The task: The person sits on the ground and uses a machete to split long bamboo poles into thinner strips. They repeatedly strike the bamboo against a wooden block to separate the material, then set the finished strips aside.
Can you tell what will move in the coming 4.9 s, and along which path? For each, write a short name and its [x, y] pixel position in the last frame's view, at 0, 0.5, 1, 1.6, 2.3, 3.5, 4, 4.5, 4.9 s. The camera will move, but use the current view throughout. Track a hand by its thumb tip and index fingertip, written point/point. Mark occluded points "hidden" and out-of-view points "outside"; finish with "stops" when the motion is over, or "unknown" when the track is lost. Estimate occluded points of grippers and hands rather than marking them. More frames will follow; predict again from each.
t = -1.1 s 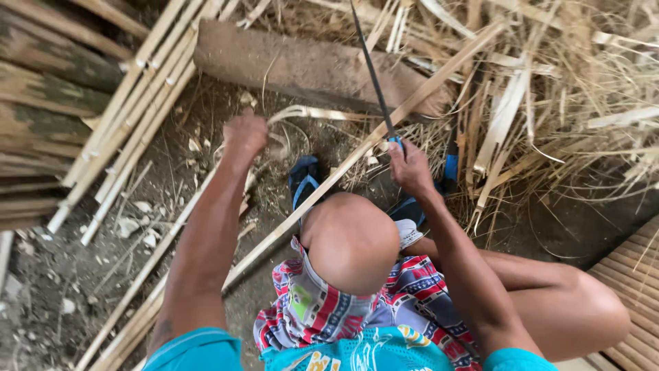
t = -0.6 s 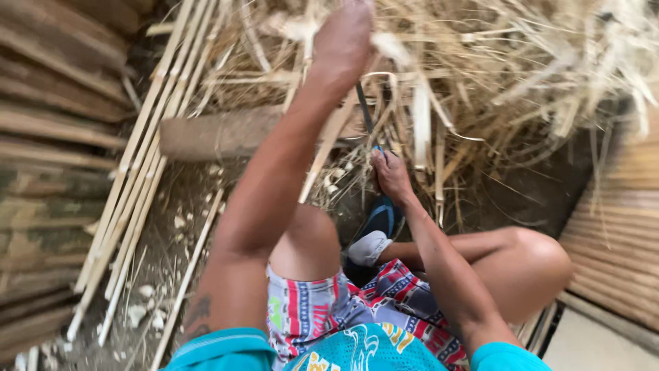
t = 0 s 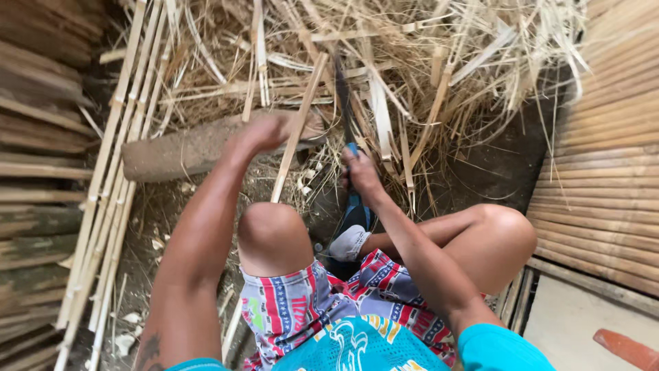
machete with blue handle: [344, 108] [311, 118] [298, 127] [298, 115] [300, 128] [279, 129] [306, 122] [261, 187] [269, 163]
long bamboo strip: [280, 183] [261, 224] [243, 220] [240, 228] [234, 234] [229, 242] [239, 243] [243, 230] [240, 234]
left hand: [286, 134]/[287, 126] [287, 192]/[286, 189] [273, 203]/[270, 193] [266, 215]/[265, 212] [259, 223]/[258, 217] [270, 213]/[262, 209] [265, 230]/[260, 229] [268, 208]/[268, 212] [265, 214]/[265, 217]
right hand: [344, 150]/[344, 159] [338, 168]/[349, 160] [327, 163]/[343, 162] [325, 151]/[345, 144] [338, 142]/[354, 141] [314, 161]/[335, 157] [345, 147]/[353, 144] [304, 192]/[319, 181] [311, 183]/[325, 173]

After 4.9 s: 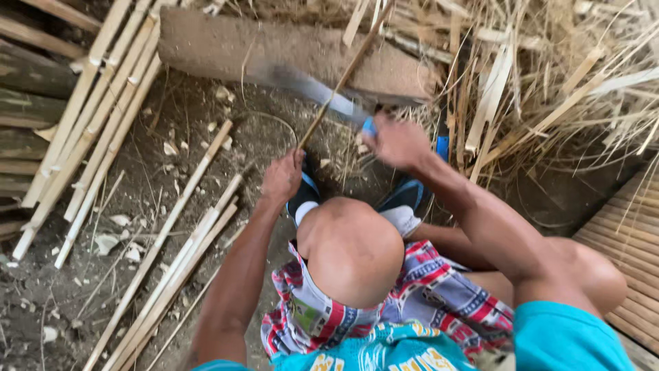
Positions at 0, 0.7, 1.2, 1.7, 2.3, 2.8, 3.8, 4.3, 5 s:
machete with blue handle: [327, 98] [378, 41] [365, 47] [340, 90] [396, 80] [423, 71] [299, 135] [365, 67] [385, 47]
long bamboo strip: [284, 175] [264, 187] [221, 192] [132, 82] [232, 44] [336, 69] [321, 92] [322, 106] [321, 105]
left hand: [300, 154]/[297, 156] [309, 143]/[288, 135] [288, 131]/[272, 117] [217, 76]/[221, 67] [254, 133]/[253, 133] [302, 151]/[288, 151] [291, 169]/[286, 171] [293, 181]/[295, 188] [283, 189]/[276, 188]
right hand: [368, 139]/[385, 132] [403, 95]/[421, 84] [393, 111]/[402, 103] [353, 147]/[368, 137] [385, 135]/[393, 137] [402, 132]/[408, 138] [341, 170]/[359, 158] [390, 114]/[409, 115] [407, 85]/[422, 93]

